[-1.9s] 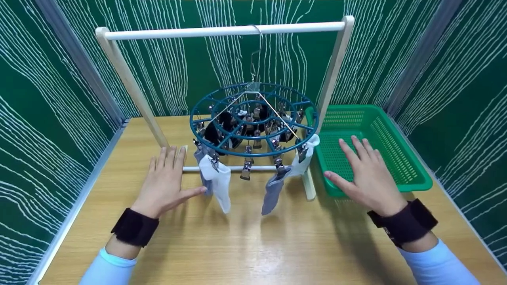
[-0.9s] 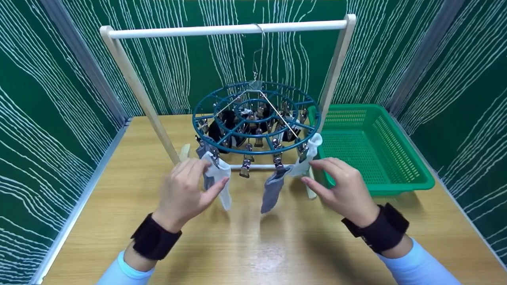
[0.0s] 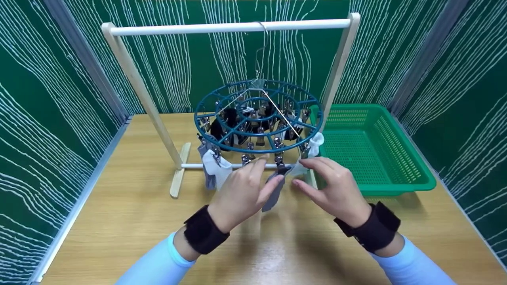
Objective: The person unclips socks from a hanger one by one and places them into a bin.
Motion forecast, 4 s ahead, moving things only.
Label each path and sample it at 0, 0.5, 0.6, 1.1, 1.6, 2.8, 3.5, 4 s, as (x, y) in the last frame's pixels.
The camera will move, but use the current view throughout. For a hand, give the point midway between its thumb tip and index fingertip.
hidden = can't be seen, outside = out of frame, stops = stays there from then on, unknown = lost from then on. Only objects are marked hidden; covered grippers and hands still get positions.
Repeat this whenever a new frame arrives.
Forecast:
gray sock: (274, 192) (274, 192) (274, 192) (274, 192) (274, 191) (280, 193) (301, 203) (336, 165)
left hand: (286, 166) (294, 161) (294, 161) (292, 162) (291, 162) (284, 157) (276, 155) (275, 154)
right hand: (308, 170) (304, 170) (303, 171) (293, 179) (285, 185) (293, 198) (316, 203) (352, 162)

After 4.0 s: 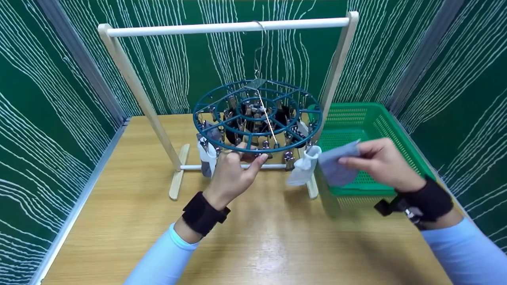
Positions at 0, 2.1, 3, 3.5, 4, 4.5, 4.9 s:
gray sock: (337, 165) (342, 156) (347, 159) stops
left hand: (275, 154) (277, 155) (271, 157) (263, 165) (269, 151) (243, 143) (225, 138)
right hand: (352, 162) (352, 148) (341, 122) (327, 122) (325, 124) (316, 133) (309, 139)

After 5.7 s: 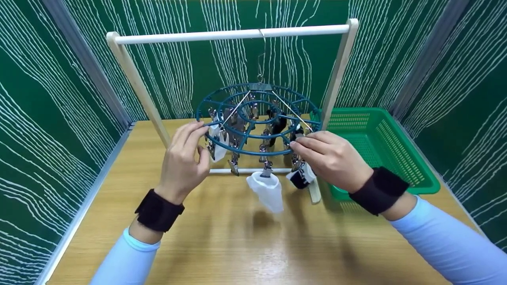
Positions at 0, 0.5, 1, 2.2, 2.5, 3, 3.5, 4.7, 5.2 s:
white sock: (267, 192) (267, 192) (267, 192) (267, 192) (267, 192) (274, 191) (274, 192) (302, 207) (336, 176)
left hand: (215, 135) (252, 166) (277, 168) (283, 171) (284, 170) (282, 170) (281, 168) (277, 167) (278, 166)
right hand: (307, 146) (306, 146) (305, 146) (314, 172) (300, 190) (285, 191) (286, 191) (305, 193) (341, 161)

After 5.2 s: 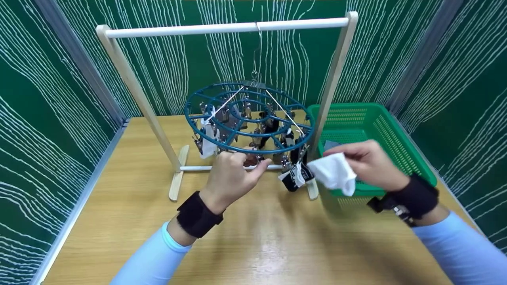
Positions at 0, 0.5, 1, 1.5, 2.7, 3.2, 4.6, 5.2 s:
white sock: (334, 172) (358, 143) (361, 148) (352, 158) (341, 166) stops
left hand: (275, 162) (276, 161) (276, 161) (277, 162) (270, 160) (271, 159) (254, 165) (266, 142)
right hand: (339, 157) (365, 128) (369, 135) (366, 147) (346, 136) (341, 129) (324, 124) (322, 125)

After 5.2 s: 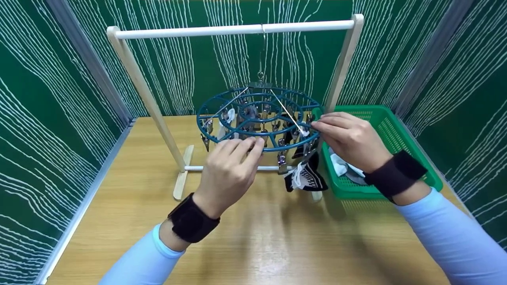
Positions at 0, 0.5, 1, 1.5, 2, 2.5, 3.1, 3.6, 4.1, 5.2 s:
black and white sneaker-pattern sock: (306, 178) (306, 178) (306, 178) (306, 178) (306, 178) (306, 178) (306, 178) (306, 178) (306, 178) (268, 190)
left hand: (270, 143) (253, 142) (232, 135) (227, 129) (230, 134) (268, 169) (285, 164) (285, 167) (284, 166) (279, 162)
right hand: (326, 127) (321, 133) (322, 134) (324, 134) (321, 137) (321, 136) (321, 137) (322, 137) (326, 143) (285, 190)

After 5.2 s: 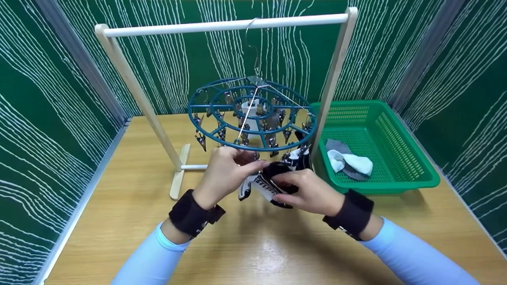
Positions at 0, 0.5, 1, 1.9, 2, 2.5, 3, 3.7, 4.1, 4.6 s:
black and white sneaker-pattern sock: (265, 188) (266, 190) (268, 195) (284, 204) (289, 201) (317, 183) (348, 146) (352, 134) (347, 131) (341, 146)
right hand: (282, 188) (278, 188) (279, 189) (296, 189) (300, 187) (329, 167) (362, 129) (364, 117) (372, 123) (362, 146)

